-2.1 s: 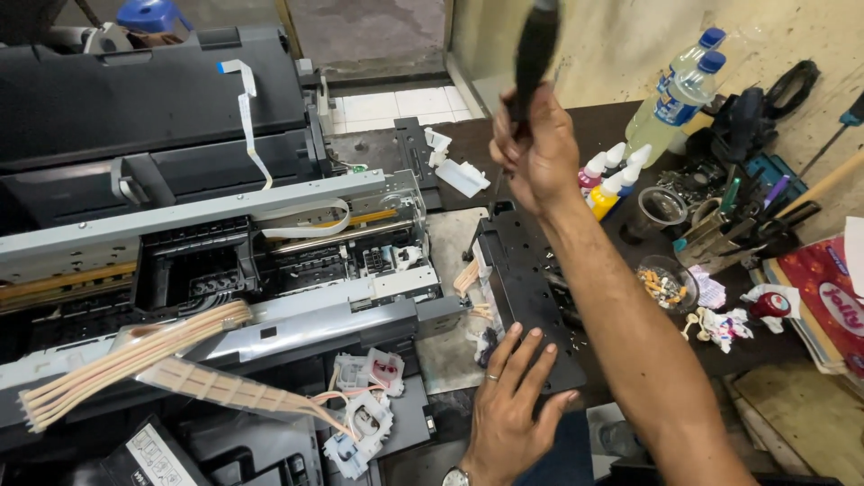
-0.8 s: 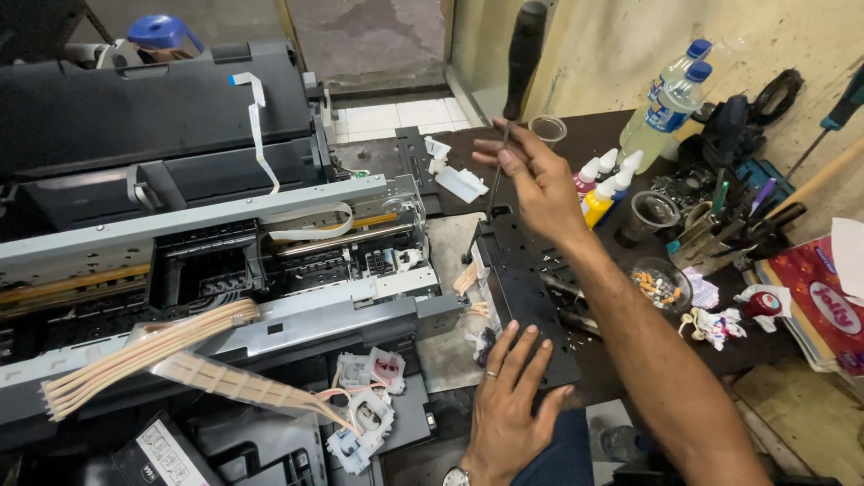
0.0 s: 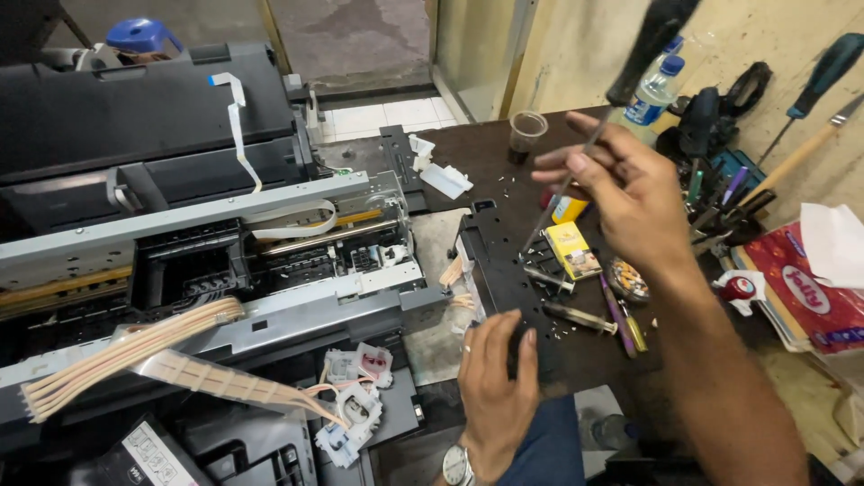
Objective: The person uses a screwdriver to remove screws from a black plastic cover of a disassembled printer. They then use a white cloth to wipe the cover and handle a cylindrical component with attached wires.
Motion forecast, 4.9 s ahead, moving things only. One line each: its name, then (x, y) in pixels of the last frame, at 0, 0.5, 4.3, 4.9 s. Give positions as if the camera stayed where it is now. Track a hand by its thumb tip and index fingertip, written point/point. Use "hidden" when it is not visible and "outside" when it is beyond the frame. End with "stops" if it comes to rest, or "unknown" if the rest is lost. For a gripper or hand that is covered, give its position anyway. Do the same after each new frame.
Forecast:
long black-handled screwdriver: (603, 119) (705, 166) hidden hidden
left hand: (532, 338)/(518, 315) (550, 304)/(547, 295) (501, 471)/(508, 452) (536, 379)/(491, 335)
right hand: (577, 157)/(567, 116) (636, 202)/(628, 165) (559, 361)/(538, 335) (487, 328)/(533, 272)

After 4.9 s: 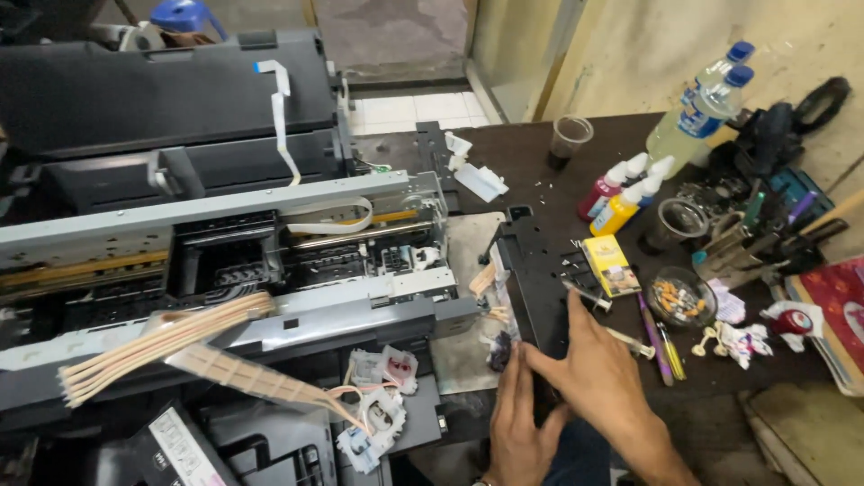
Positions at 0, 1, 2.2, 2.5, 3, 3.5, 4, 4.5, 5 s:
black plastic cover: (540, 297) (633, 274) (529, 382) (531, 376) (543, 375) (553, 383) (555, 386) (543, 384) (548, 387)
ink-stained white cloth: (741, 343) (741, 343) (741, 343) (741, 343) (766, 330) (650, 310) (537, 298) (517, 340) (511, 284)
translucent ink tank assembly with tubes: (506, 300) (537, 299) (563, 331) stops
left hand: (569, 400)/(525, 351) (571, 407)/(513, 352) (492, 368)/(557, 353) (495, 359)/(538, 347) (502, 356)/(546, 342) (510, 359)/(552, 346) (512, 360)/(525, 345) (499, 357)/(531, 344) (503, 357)/(520, 349)
right hand: (524, 345)/(574, 289) (663, 297)/(609, 273) (607, 429)/(573, 427) (761, 370)/(777, 335) (756, 345)/(780, 329) (664, 330)/(664, 300) (555, 310)/(547, 289) (532, 360)/(530, 348) (523, 301)/(522, 273)

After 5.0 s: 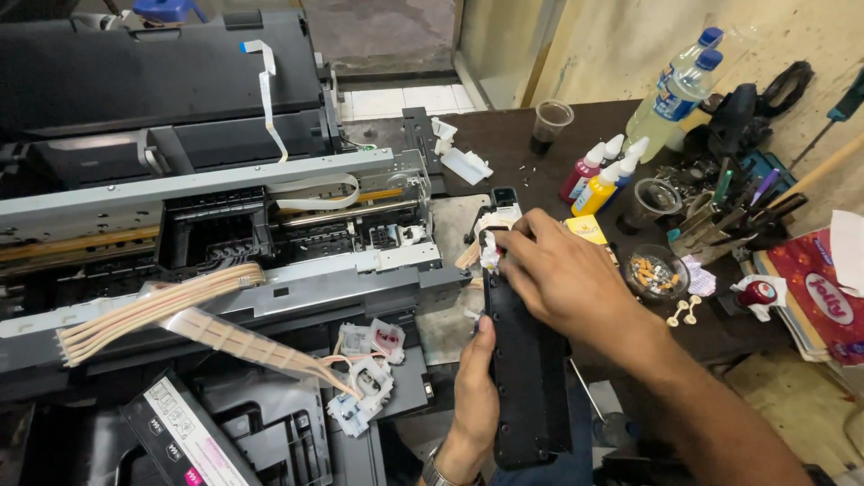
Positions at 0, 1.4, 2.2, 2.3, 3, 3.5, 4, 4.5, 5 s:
black plastic cover: (528, 351) (494, 307) (486, 301) (489, 302) (491, 306) (490, 304) (511, 331) (514, 343) (509, 332)
ink-stained white cloth: (491, 251) (480, 330) (508, 398) (506, 402) (517, 402) (505, 391) (501, 327) (485, 284) (551, 285)
left hand: (485, 322)/(502, 318) (463, 311)/(471, 290) (449, 300)/(488, 284) (449, 303)/(458, 289) (453, 304)/(499, 290) (454, 304)/(467, 290) (475, 320)/(507, 303) (469, 324)/(510, 307) (469, 313)/(502, 294)
right hand: (503, 267)/(502, 241) (494, 321)/(491, 291) (518, 406)/(522, 372) (522, 411)/(517, 382) (543, 413)/(517, 388) (516, 403)/(512, 383) (518, 312)/(510, 300) (502, 283)/(504, 269) (549, 304)/(537, 284)

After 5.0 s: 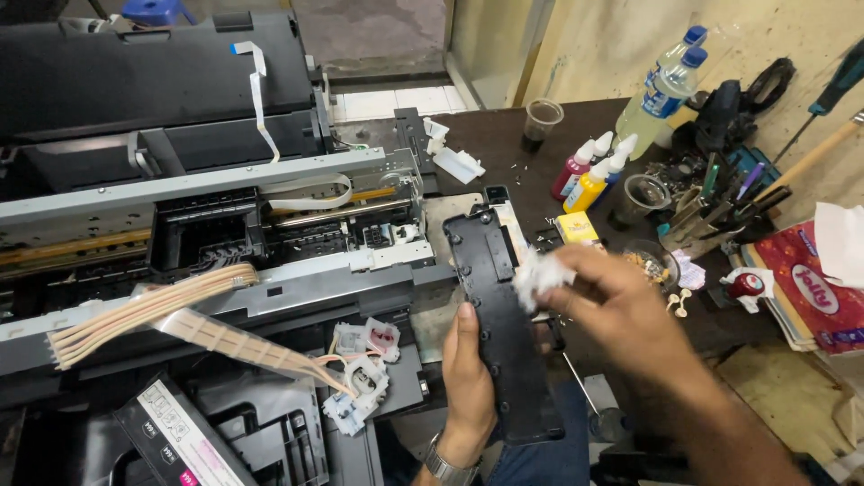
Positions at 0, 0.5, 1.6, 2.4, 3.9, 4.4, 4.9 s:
black plastic cover: (502, 327) (511, 321) (514, 303) (530, 334) (539, 353) (544, 353) (546, 353)
ink-stained white cloth: (541, 278) (572, 389) (522, 340) (499, 322) (508, 280) (527, 237) (523, 234)
left hand: (462, 309)/(495, 290) (476, 300)/(508, 305) (482, 307)/(528, 292) (491, 337)/(516, 314) (496, 341)/(514, 314) (502, 332)/(527, 314) (501, 331)/(512, 320)
right hand: (540, 298)/(528, 278) (576, 384)/(570, 378) (537, 388)/(510, 351) (542, 334)/(527, 331) (527, 286)/(515, 274) (536, 248)/(539, 230) (517, 251)/(538, 232)

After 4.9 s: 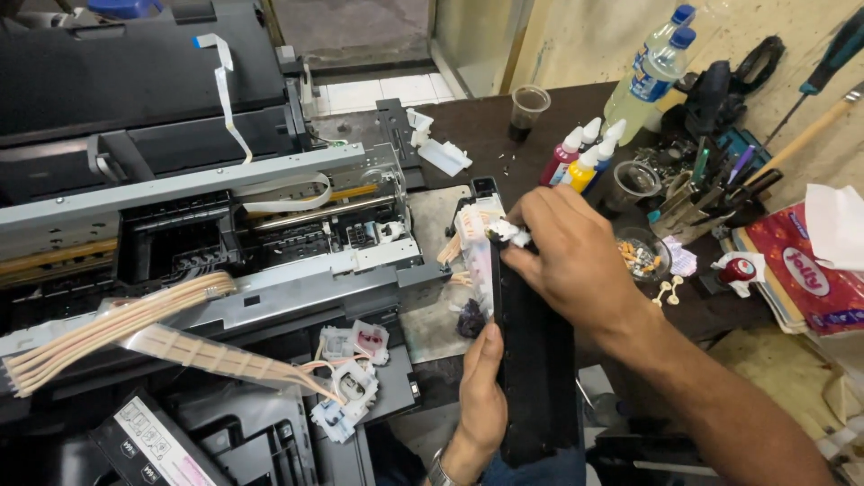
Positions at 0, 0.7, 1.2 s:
black plastic cover: (537, 351) (499, 302) (458, 316)
ink-stained white cloth: (509, 232) (502, 344) (628, 385)
left hand: (490, 331)/(501, 318) (464, 309)/(490, 297) (427, 333)/(431, 298)
right hand: (503, 250)/(524, 230) (506, 360)/(510, 337) (602, 382)/(617, 356)

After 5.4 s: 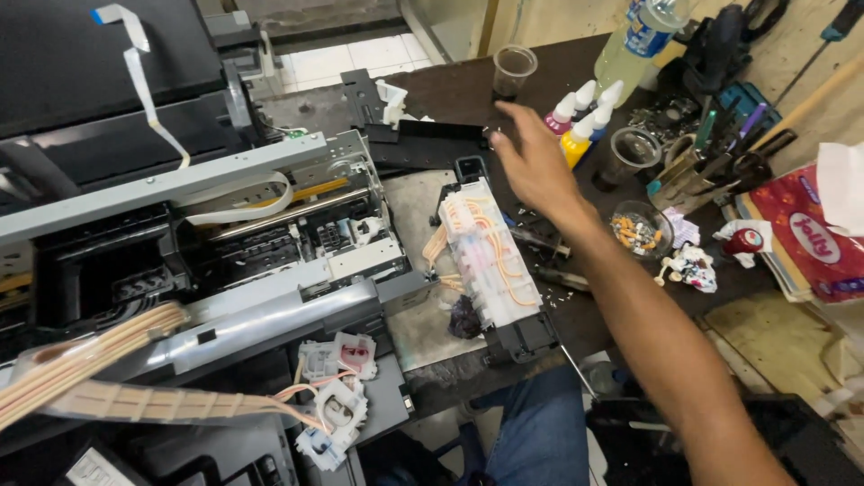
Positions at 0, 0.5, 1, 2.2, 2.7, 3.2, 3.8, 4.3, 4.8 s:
right hand: (498, 141)/(497, 110) (502, 364)/(554, 306) (509, 353)/(547, 296) (503, 358)/(543, 300) (528, 359)/(557, 298) (514, 353)/(548, 305) (519, 349)/(555, 301) (518, 351)/(548, 297) (519, 362)/(547, 306)

